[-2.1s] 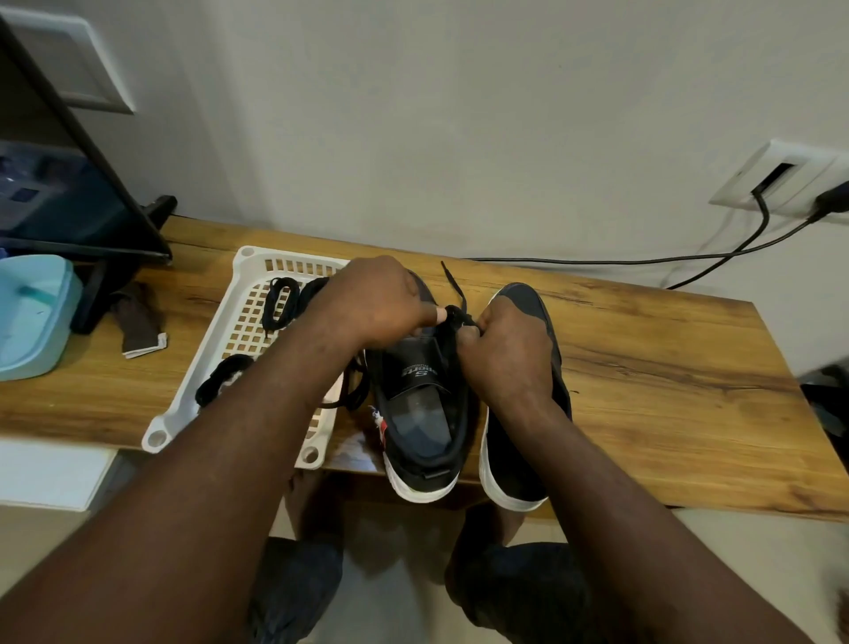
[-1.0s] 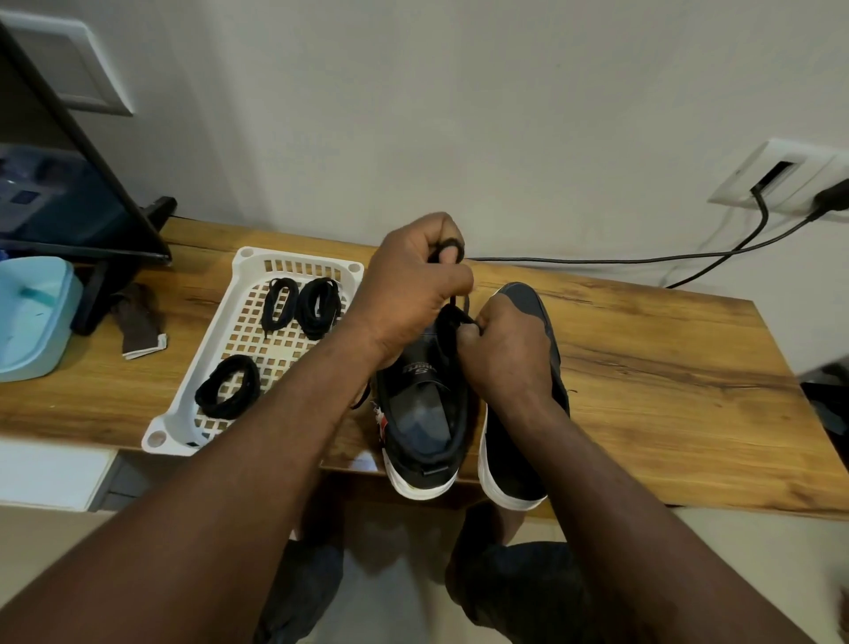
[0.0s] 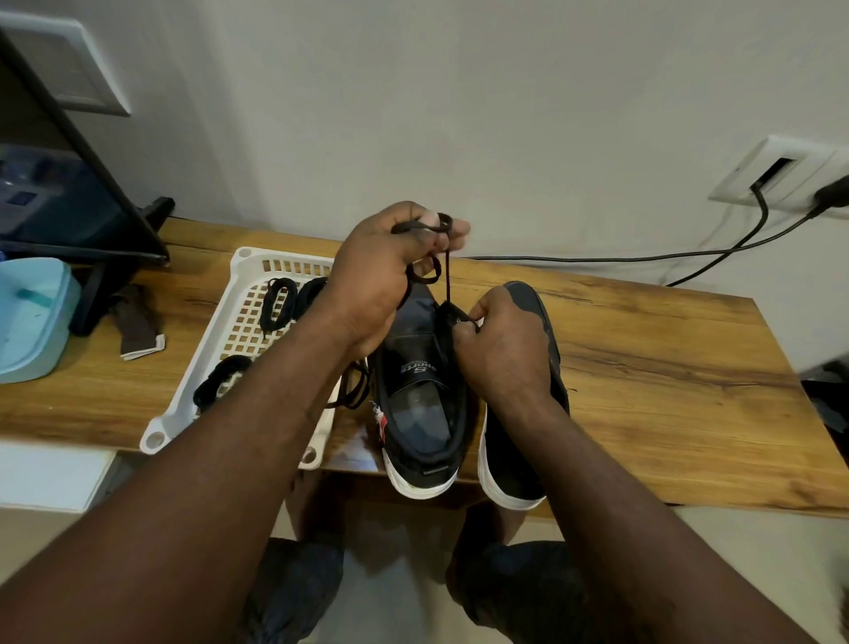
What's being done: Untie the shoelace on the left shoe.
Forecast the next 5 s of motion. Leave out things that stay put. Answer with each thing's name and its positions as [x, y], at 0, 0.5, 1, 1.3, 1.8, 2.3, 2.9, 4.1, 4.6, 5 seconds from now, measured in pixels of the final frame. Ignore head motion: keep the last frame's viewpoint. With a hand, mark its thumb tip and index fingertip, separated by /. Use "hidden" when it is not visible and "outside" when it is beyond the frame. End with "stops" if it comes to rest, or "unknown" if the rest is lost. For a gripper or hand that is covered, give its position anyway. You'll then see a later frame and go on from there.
black shoelace: [427, 250] [440, 313] [419, 248] [426, 243] [354, 357] [402, 252] [408, 271] [401, 252] [399, 275] [395, 232]
left hand: [431, 232]/[445, 240] [440, 316]/[434, 314] [424, 226]/[430, 250] [434, 218]/[442, 240] [389, 234]/[397, 225] [416, 254]/[408, 264] [433, 265]/[418, 279] [426, 242]/[428, 260] [424, 278]/[408, 280] [409, 204]/[415, 231]
right hand: [471, 321]/[477, 316] [471, 322]/[475, 313] [449, 316]/[456, 305] [413, 315]/[413, 308] [437, 281]/[428, 287] [429, 285]/[422, 284] [442, 277]/[435, 277] [411, 310]/[420, 302] [438, 289]/[433, 291] [417, 299]/[418, 301]

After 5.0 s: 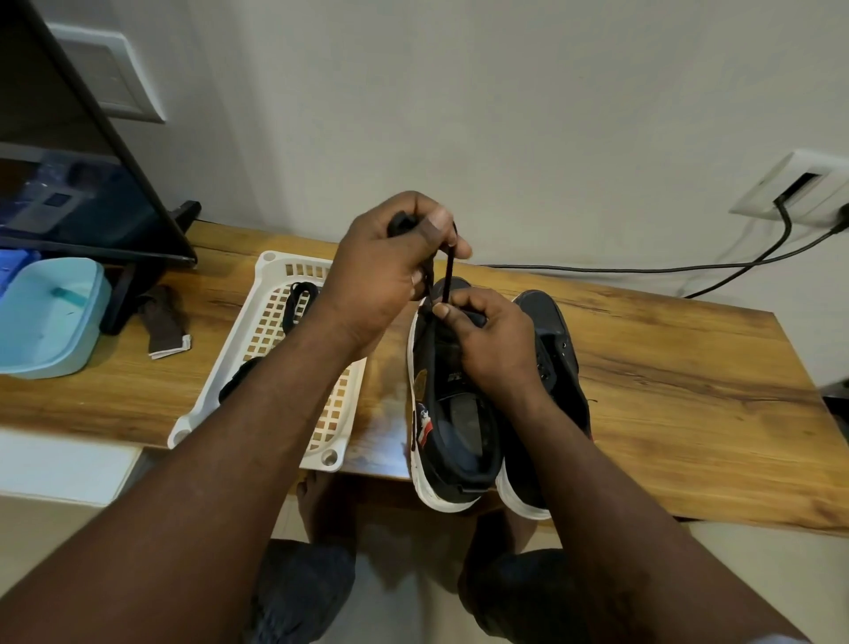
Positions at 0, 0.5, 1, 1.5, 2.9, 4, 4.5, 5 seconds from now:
black shoelace: [424, 242] [427, 267] [423, 250] [423, 289] [413, 298] [434, 267] [486, 290] [473, 302]
left hand: [440, 214]/[445, 241] [455, 264]/[452, 277] [434, 205]/[433, 237] [447, 292]/[435, 302] [418, 323]/[405, 290] [423, 279]/[434, 263] [483, 282]/[485, 279] [475, 270]/[474, 292]
right hand: [440, 307]/[440, 309] [436, 310]/[437, 307] [434, 309]/[433, 306] [456, 303]/[450, 305] [436, 328]/[440, 331] [488, 302]/[491, 299] [512, 299]/[525, 289] [491, 315]/[475, 312]

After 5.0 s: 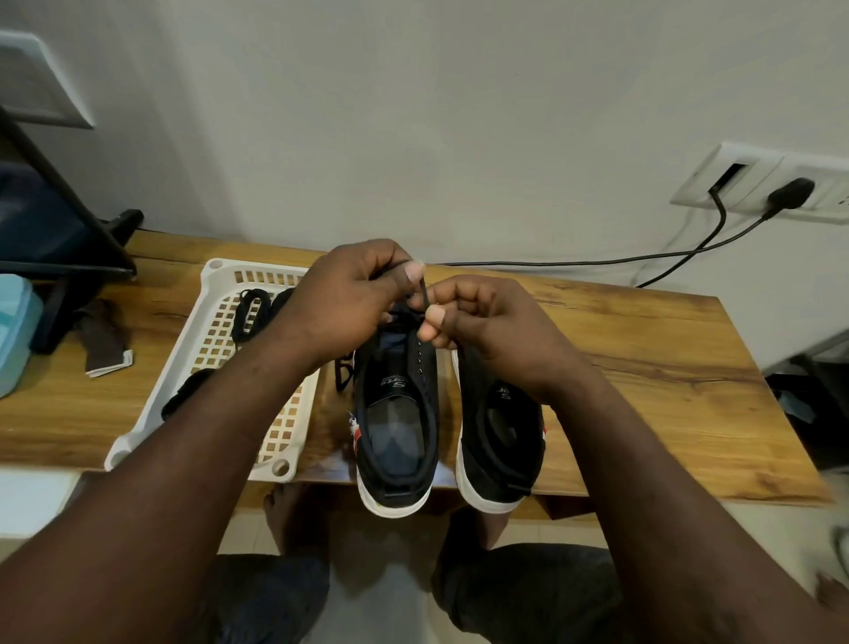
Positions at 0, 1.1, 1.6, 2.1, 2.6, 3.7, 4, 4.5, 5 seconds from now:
black shoelace: [417, 300] [445, 284] [420, 296] [453, 275] [483, 272] [424, 302] [435, 313] [424, 295] [451, 279]
left hand: [416, 268]/[417, 291] [429, 284]/[431, 286] [400, 251]/[408, 258] [424, 298]/[436, 314] [464, 313]/[443, 350] [347, 241]/[364, 249] [403, 278]/[423, 235] [388, 242]/[403, 253] [448, 284]/[444, 293]
right hand: [436, 312]/[421, 310] [446, 288]/[431, 297] [422, 286]/[394, 305] [446, 265]/[427, 237] [481, 254]/[467, 225] [429, 295]/[405, 313] [434, 289]/[410, 303] [434, 291]/[413, 288] [457, 277]/[443, 272]

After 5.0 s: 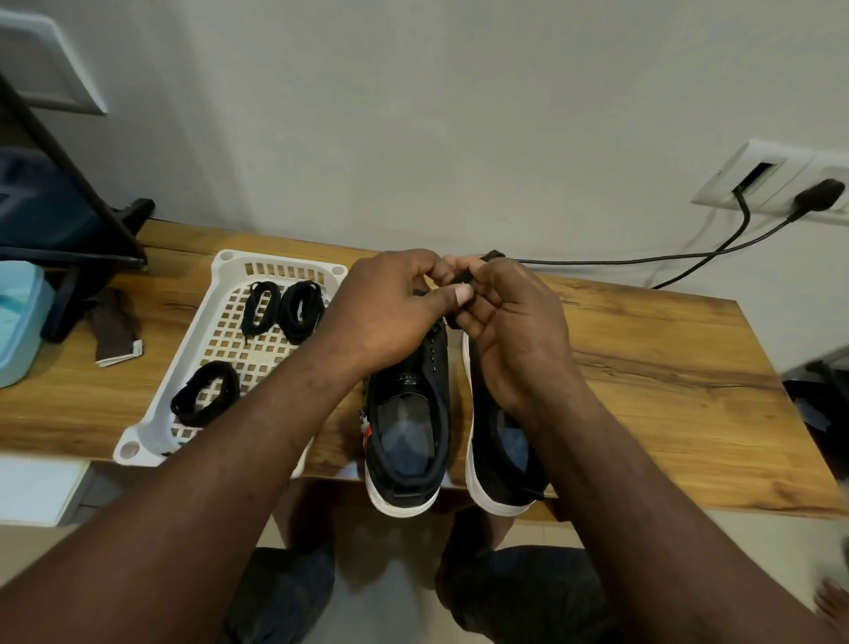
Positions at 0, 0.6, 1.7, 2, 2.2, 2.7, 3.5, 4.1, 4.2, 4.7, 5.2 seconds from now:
black shoelace: [467, 276] [482, 287] [488, 286] [481, 281] [497, 279] [442, 293] [501, 276] [443, 300] [452, 284] [485, 277] [468, 281]
left hand: [464, 281]/[459, 291] [437, 298]/[442, 283] [455, 273]/[450, 279] [457, 301]/[471, 323] [473, 330]/[473, 360] [430, 251]/[431, 263] [468, 318]/[467, 342] [434, 248]/[421, 262] [446, 260]/[434, 288] [466, 297]/[460, 312] [440, 280]/[452, 303]
right hand: [473, 274]/[459, 269] [495, 248]/[480, 244] [494, 240]/[453, 229] [491, 240]/[462, 218] [505, 242]/[490, 215] [449, 272]/[419, 285] [523, 232]/[490, 226] [444, 265]/[423, 300] [461, 245]/[435, 271] [513, 231]/[453, 263] [493, 230]/[454, 242]

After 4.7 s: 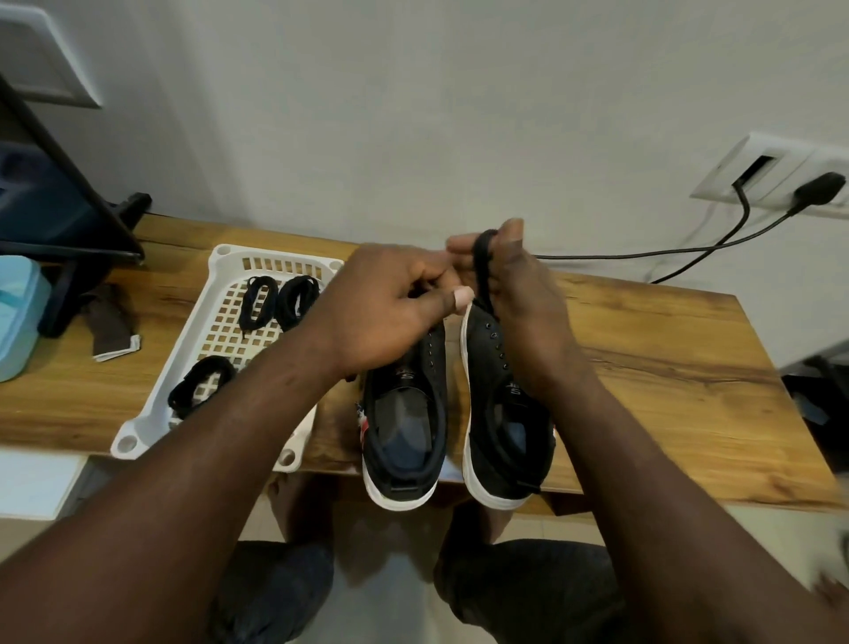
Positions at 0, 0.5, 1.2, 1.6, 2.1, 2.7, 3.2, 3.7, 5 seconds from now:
black shoelace: [482, 271] [464, 274] [463, 288] [479, 264] [466, 275] [429, 323] [495, 268] [493, 269] [490, 263]
left hand: [463, 291]/[457, 306] [437, 274]/[448, 297] [422, 254]/[427, 278] [452, 293]/[452, 316] [428, 266]/[432, 288] [423, 242]/[417, 270] [445, 280]/[456, 284] [455, 290]/[468, 282] [445, 256]/[446, 272]
right hand: [510, 224]/[450, 257] [489, 223]/[450, 235] [494, 221]/[429, 275] [524, 212]/[439, 252] [552, 199]/[432, 249] [467, 237]/[396, 338] [533, 208]/[492, 243] [535, 211]/[520, 259] [499, 207]/[470, 265]

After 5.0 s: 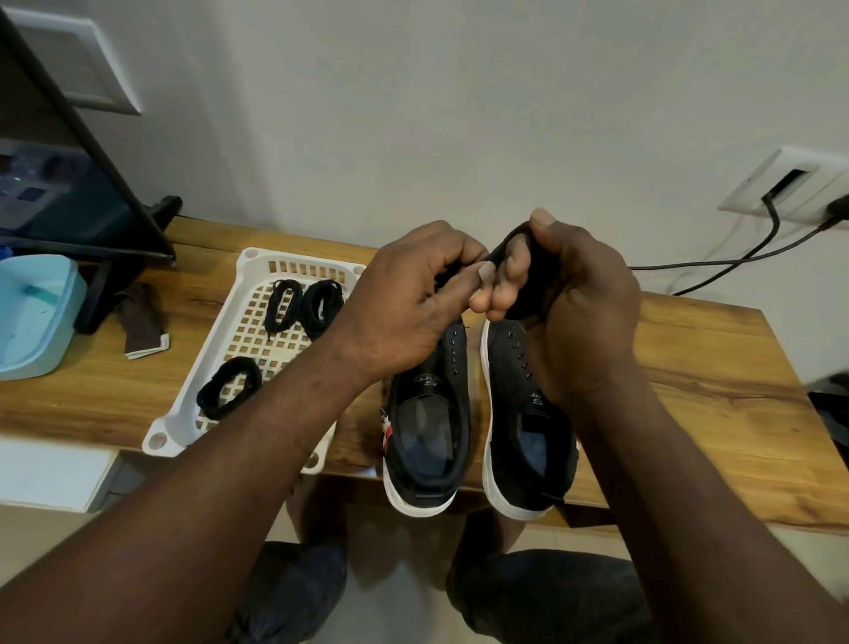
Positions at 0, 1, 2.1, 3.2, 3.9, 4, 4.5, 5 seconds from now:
black shoelace: [523, 275] [495, 269] [329, 308] [294, 393] [294, 394] [295, 394] [294, 398] [299, 405]
left hand: [477, 266]/[476, 282] [463, 258]/[483, 239] [307, 306]/[292, 292] [279, 398]/[279, 384] [277, 434]/[279, 420] [281, 442]/[282, 428] [282, 376]/[272, 355] [277, 388]/[278, 361]
right hand: [535, 220]/[505, 276] [526, 241]/[505, 280] [340, 289]/[364, 288] [304, 374]/[301, 361] [309, 379]/[309, 353] [309, 376]/[309, 351] [306, 379]/[312, 360] [303, 378]/[305, 351]

